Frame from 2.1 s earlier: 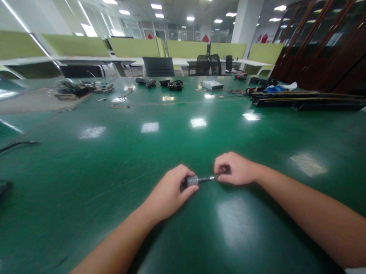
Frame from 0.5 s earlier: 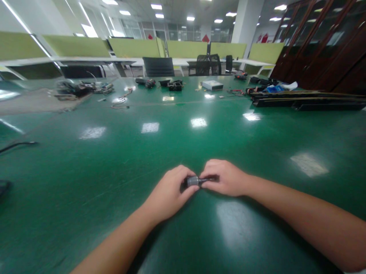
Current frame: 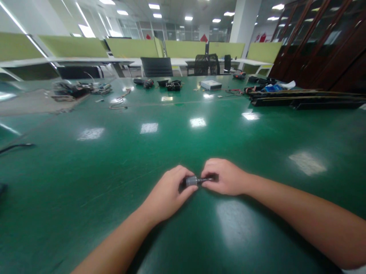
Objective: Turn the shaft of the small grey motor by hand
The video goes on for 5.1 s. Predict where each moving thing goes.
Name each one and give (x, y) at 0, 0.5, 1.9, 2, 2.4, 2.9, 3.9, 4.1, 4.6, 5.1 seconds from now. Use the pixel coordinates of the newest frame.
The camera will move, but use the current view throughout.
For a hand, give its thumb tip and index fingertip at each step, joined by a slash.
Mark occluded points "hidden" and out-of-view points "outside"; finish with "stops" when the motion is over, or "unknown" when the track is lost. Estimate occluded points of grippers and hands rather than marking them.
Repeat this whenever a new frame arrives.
right hand: (205, 184)/(204, 182) (219, 179)/(219, 178) (205, 185)/(199, 183) (205, 185)/(199, 184) (205, 185)/(201, 183) (208, 185)/(204, 183) (219, 183)/(219, 180) (217, 183)/(218, 181) (206, 187)/(203, 182) (206, 185)/(200, 182)

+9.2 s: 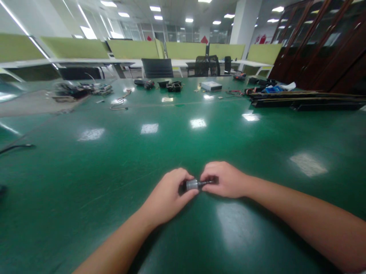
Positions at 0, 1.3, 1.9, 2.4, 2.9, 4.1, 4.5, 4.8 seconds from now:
right hand: (205, 189)/(203, 186) (213, 182)/(212, 180) (206, 186)/(200, 183) (205, 190)/(199, 185) (204, 190)/(198, 185) (213, 185)/(214, 184) (217, 183)/(216, 180) (212, 184)/(212, 182)

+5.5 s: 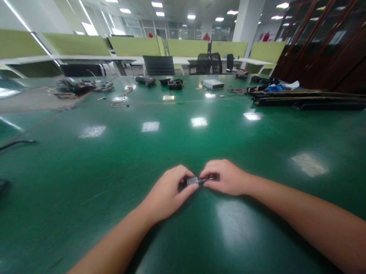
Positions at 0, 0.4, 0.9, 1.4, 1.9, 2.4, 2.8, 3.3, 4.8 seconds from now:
right hand: (206, 185)/(201, 182) (205, 186)/(200, 183) (204, 188)/(200, 183) (205, 189)/(203, 185) (209, 187)/(209, 184) (219, 178)/(218, 176) (214, 181)/(212, 181) (205, 181)/(201, 177) (204, 185)/(200, 184)

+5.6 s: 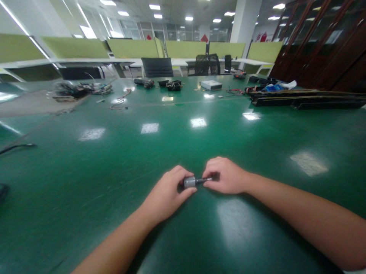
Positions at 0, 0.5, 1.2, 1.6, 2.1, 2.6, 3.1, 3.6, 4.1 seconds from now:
right hand: (205, 185)/(205, 183) (213, 177)/(213, 176) (203, 187)/(199, 183) (204, 185)/(199, 182) (203, 189)/(200, 185) (202, 187)/(199, 184) (205, 187)/(202, 185) (215, 185)/(213, 183) (215, 184)/(214, 181)

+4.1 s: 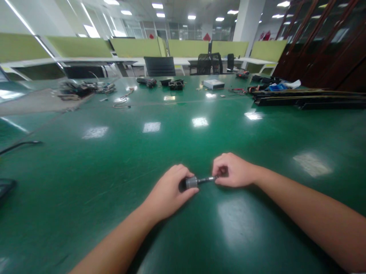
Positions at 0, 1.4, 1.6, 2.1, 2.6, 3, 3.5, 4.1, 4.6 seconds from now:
right hand: (217, 182)/(216, 180) (207, 186)/(202, 183) (207, 185)/(202, 182) (209, 184)/(205, 183) (209, 185)/(208, 183) (216, 181)/(216, 179) (217, 180)/(216, 179) (208, 186)/(201, 181) (206, 184)/(200, 182)

